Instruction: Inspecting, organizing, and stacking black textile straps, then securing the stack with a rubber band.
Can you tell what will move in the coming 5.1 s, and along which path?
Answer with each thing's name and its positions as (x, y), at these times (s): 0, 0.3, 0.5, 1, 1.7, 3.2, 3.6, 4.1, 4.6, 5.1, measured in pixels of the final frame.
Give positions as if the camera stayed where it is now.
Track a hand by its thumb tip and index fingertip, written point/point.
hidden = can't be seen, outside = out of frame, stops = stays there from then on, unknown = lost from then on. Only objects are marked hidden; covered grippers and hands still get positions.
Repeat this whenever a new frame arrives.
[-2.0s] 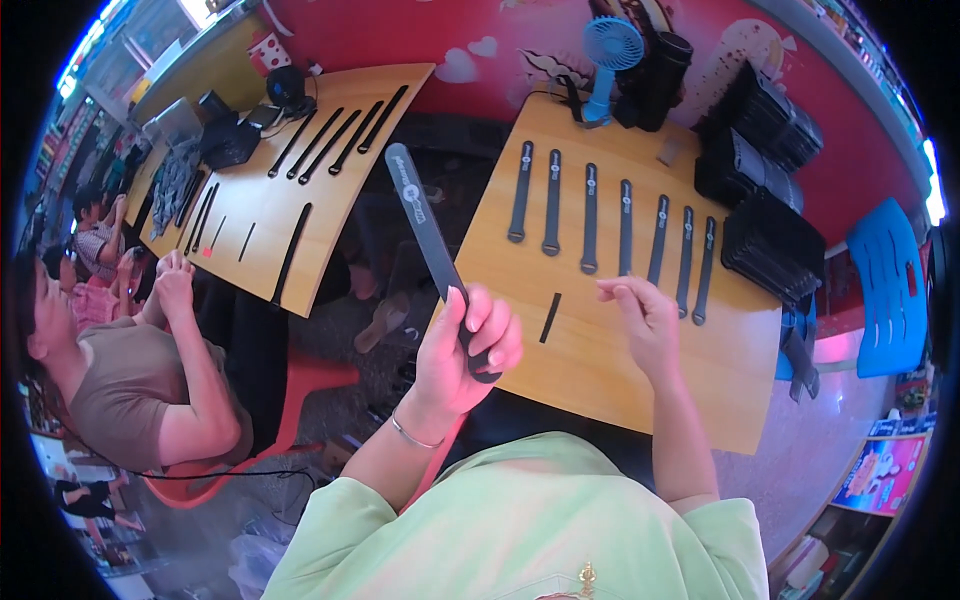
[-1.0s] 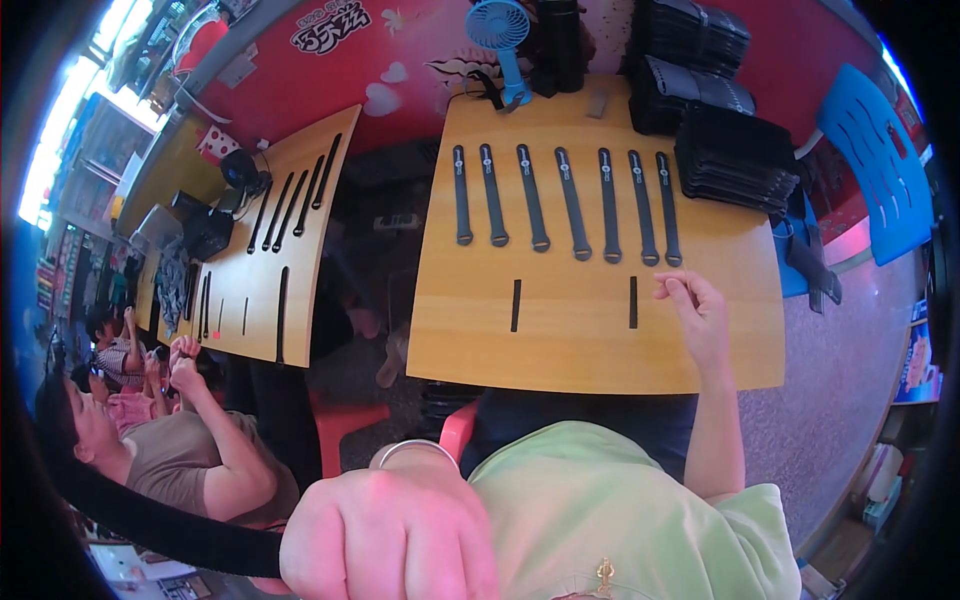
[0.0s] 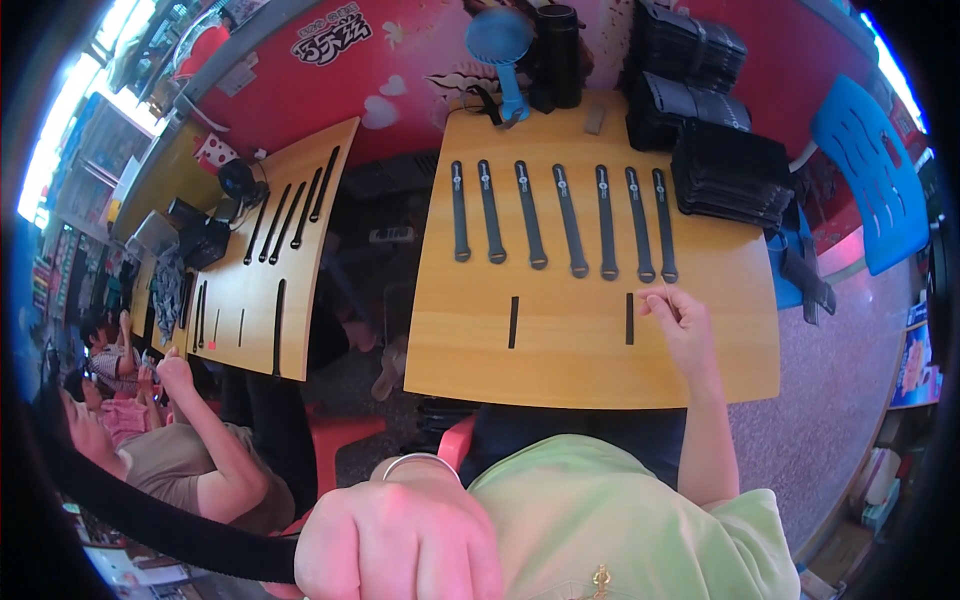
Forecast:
black strap with white logo: (195, 540) (198, 490) (423, 276) (566, 264) (523, 326) (514, 309) (527, 298) (541, 292) (553, 274) (553, 279)
left hand: outside/(350, 581) (274, 536)/(365, 545) (440, 306)/(492, 327) (567, 282)/(593, 286) (588, 345)/(593, 318) (597, 344)/(584, 309) (597, 326)/(569, 312) (608, 345)/(579, 329) (610, 358)/(597, 360) (605, 359)/(602, 362)
right hand: (656, 294)/(647, 289) (658, 301)/(649, 295) (624, 326)/(619, 314) (603, 355)/(610, 337) (631, 369)/(628, 341) (618, 360)/(602, 334) (622, 340)/(608, 314) (633, 353)/(620, 332) (630, 356)/(618, 339) (631, 359)/(619, 341)

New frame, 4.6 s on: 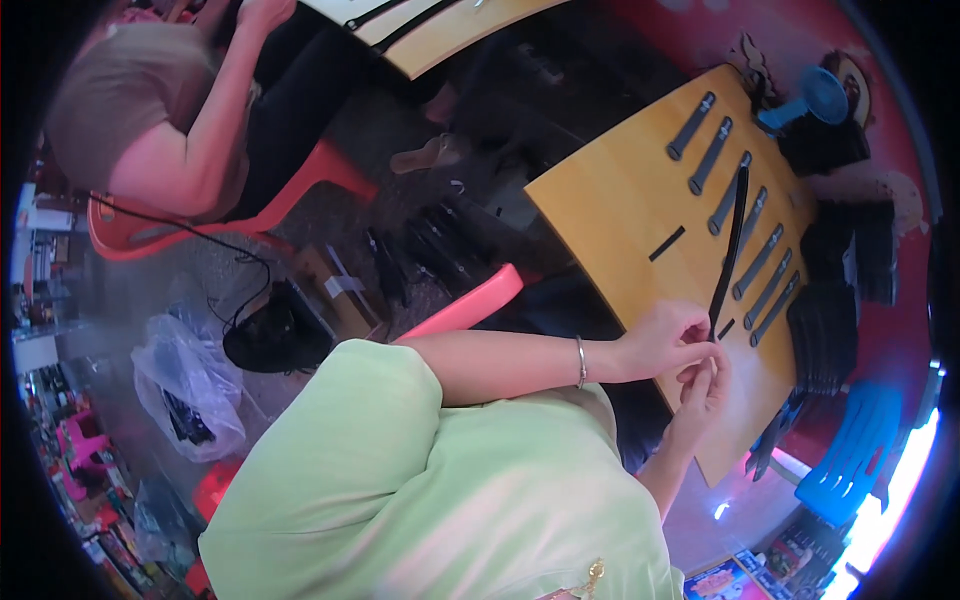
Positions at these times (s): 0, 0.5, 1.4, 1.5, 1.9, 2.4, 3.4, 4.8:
black strap with white logo: (734, 247) (737, 252) (769, 250) (777, 259) (774, 286) (762, 288) (760, 275) (784, 328)
thin wooden toothpick: hidden hidden hidden hidden hidden hidden (734, 333) (748, 368)
left hand: (714, 348)/(698, 338) (717, 346)/(705, 345) (730, 338)/(712, 330) (732, 344)/(716, 336) (730, 353)/(719, 350) (719, 354)/(713, 351) (728, 333)/(722, 334) (743, 351)/(724, 351)
right hand: (710, 359)/(712, 338) (716, 364)/(720, 342) (715, 331)/(727, 330) (720, 333)/(728, 334) (727, 352)/(730, 355) (714, 359)/(718, 355) (729, 343)/(738, 347) (728, 364)/(737, 369)

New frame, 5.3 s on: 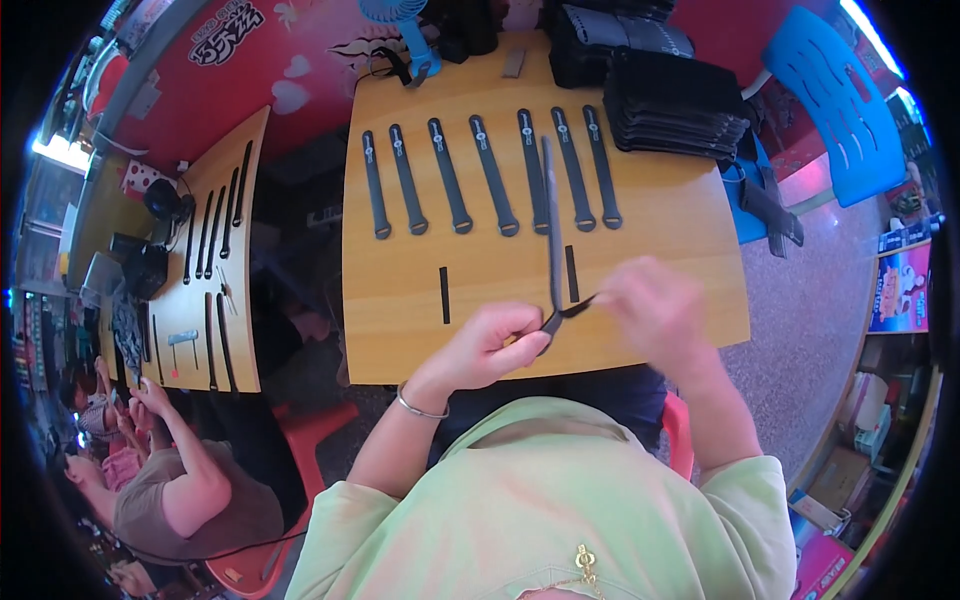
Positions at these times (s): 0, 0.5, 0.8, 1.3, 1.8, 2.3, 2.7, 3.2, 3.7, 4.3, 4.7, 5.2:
black strap with white logo: (554, 247) (581, 319) (593, 317) (580, 317) (551, 334) (534, 359) (485, 284) (512, 257) (478, 279) (444, 289) (444, 288) (445, 307)
black strap with white logo: (557, 262) (581, 308) (591, 306) (579, 307) (566, 323) (670, 271) (691, 237) (700, 244) stops
thin wooden toothpick: (591, 337) (595, 366) (615, 366) (582, 356) hidden hidden hidden hidden (586, 334) (566, 324) (563, 323) hidden
left hand: (548, 335)/(523, 348) (575, 342)/(572, 312) (596, 332)/(585, 274) (582, 333)/(598, 329) (562, 332)/(573, 337) (527, 368)/(544, 381) (480, 301)/(515, 299) (507, 261)/(540, 246) (550, 310)/(550, 277) (538, 305)/(527, 281) (546, 309)/(527, 280) (541, 300)/(528, 267)
right hand: (599, 303)/(615, 298) (598, 345)/(598, 341) (591, 347)/(600, 347) (571, 363)/(567, 335) (571, 337)/(565, 323) (720, 236)/(712, 242) (722, 263)/(709, 245) (636, 314)/(641, 280) (573, 329)/(568, 303) (577, 328)/(579, 285) (577, 326)/(570, 294) (579, 322)/(572, 297)

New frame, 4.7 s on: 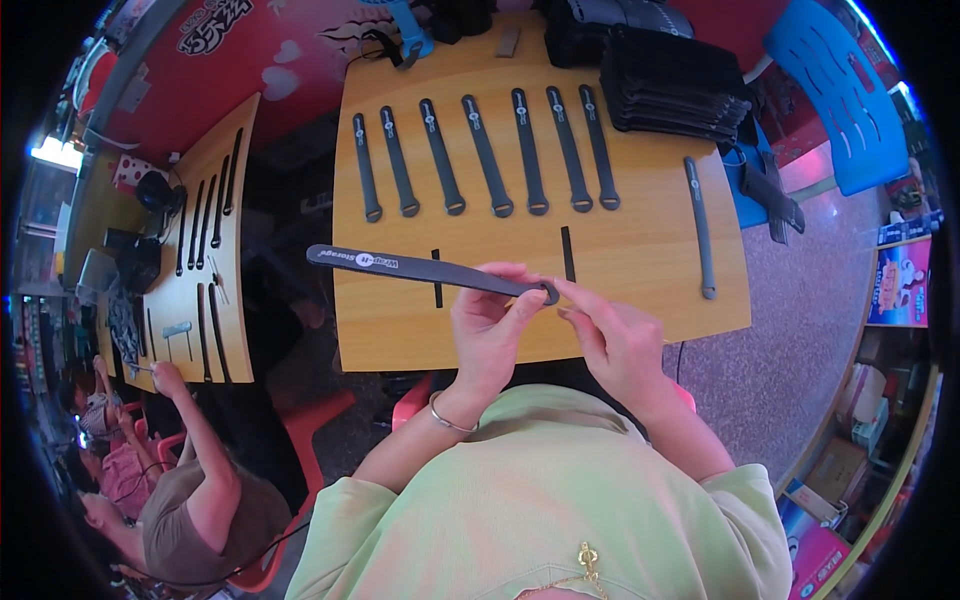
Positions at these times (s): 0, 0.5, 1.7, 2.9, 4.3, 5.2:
black strap with white logo: (435, 271) (437, 291) (453, 310) (492, 218) (499, 207) (491, 209)
left hand: (542, 293)/(522, 263) (537, 284)/(523, 249) (544, 279)/(542, 275) (569, 285)/(564, 281) (565, 290)/(557, 286) (567, 287)/(559, 290)
right hand: (575, 310)/(567, 277) (576, 307)/(569, 280) (573, 290)/(555, 264) stops

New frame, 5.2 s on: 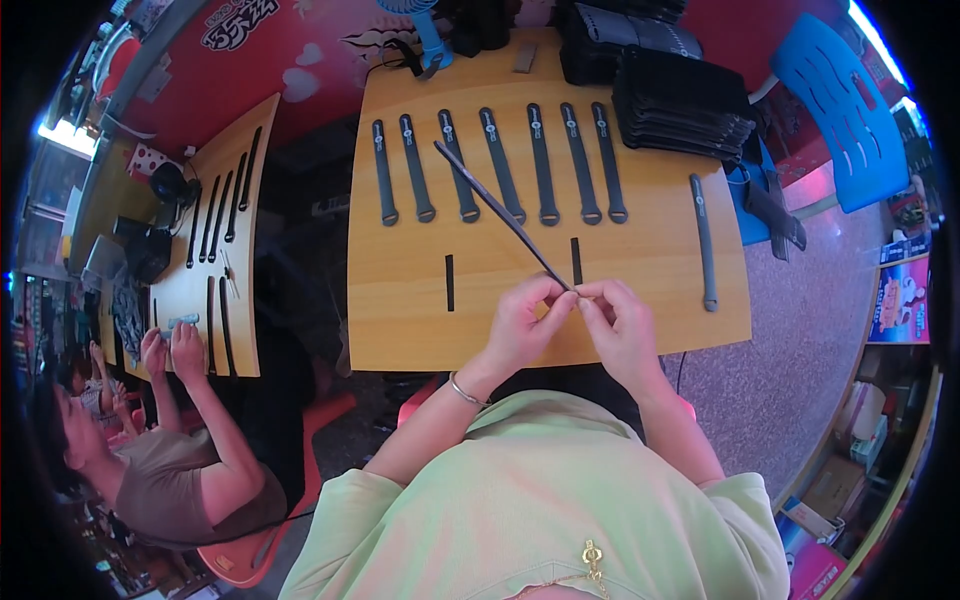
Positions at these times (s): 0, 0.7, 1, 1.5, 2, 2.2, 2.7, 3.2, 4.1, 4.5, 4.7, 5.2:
black strap with white logo: (506, 217) (569, 322) (537, 295) (456, 292) (480, 301) (483, 291) (548, 283) (618, 309) (552, 325) (554, 341) (540, 315) (505, 255)
black strap with white logo: hidden (580, 289) (530, 267) (455, 290) (482, 298) (486, 289) (547, 282) (653, 274) (676, 226) (659, 235) stops
thin wooden toothpick: hidden hidden hidden (615, 279) (668, 177) (659, 165) (656, 154) stops
left hand: (575, 294)/(567, 297) (557, 337)/(543, 339) (563, 309)/(555, 297) (521, 291)/(533, 280) (527, 310)/(546, 313) (534, 317)/(553, 311) (563, 302)/(581, 316) (616, 322)/(610, 344) (529, 331)/(541, 351) (535, 342)/(544, 358) (504, 318)/(511, 330) (448, 260)/(453, 250)
right hand: (587, 298)/(586, 291) (644, 252)/(642, 240) (612, 299)/(603, 288) (633, 280)/(628, 268) (684, 178)/(687, 174) (680, 166)/(681, 161) (573, 326)/(550, 285) (690, 239)/(659, 245) (690, 256)/(678, 233) (633, 289)/(619, 260) (594, 302)/(591, 299) (586, 246)/(580, 235)

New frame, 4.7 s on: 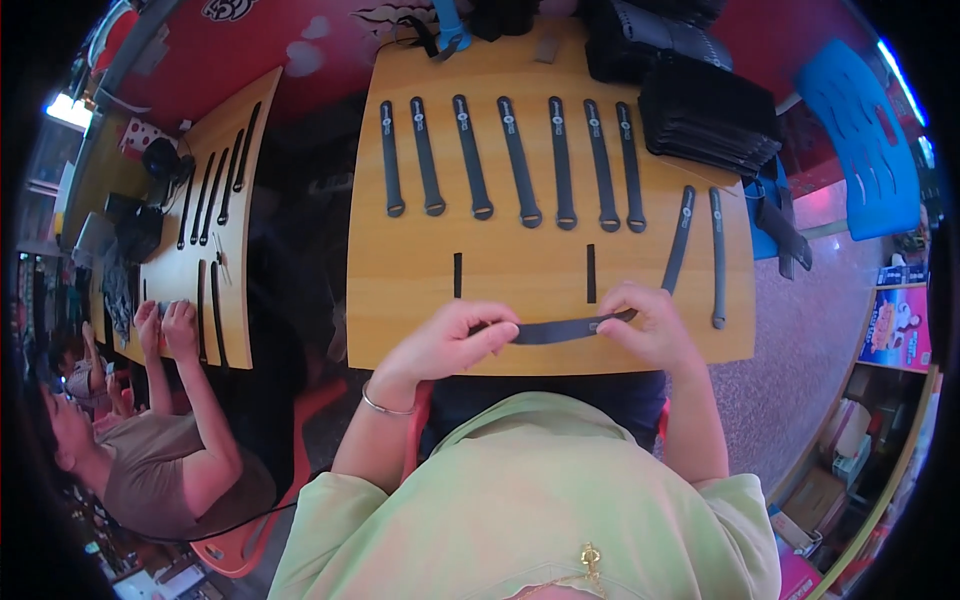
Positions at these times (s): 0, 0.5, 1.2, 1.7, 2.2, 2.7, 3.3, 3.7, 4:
black strap with white logo: (555, 330) (518, 260) (520, 254) stops
black strap with white logo: (677, 252) (677, 252) (677, 252) (677, 252) (677, 252) (675, 249) (660, 259) (561, 292) (527, 277)
left hand: (515, 329)/(521, 341) (455, 259)/(460, 248) (456, 250)/(451, 243) (458, 251)/(452, 243) (457, 252)/(452, 243) (455, 253)/(440, 241) (587, 309)/(588, 278) (498, 287)/(498, 280) (459, 270)/(460, 260)
right hand: (608, 315)/(604, 311) (601, 253)/(596, 241) (605, 245)/(608, 241) (604, 246)/(611, 242) (604, 247)/(611, 242) (668, 239)/(684, 222) (655, 251)/(664, 228) (619, 280)/(614, 264) (606, 273)/(598, 255)

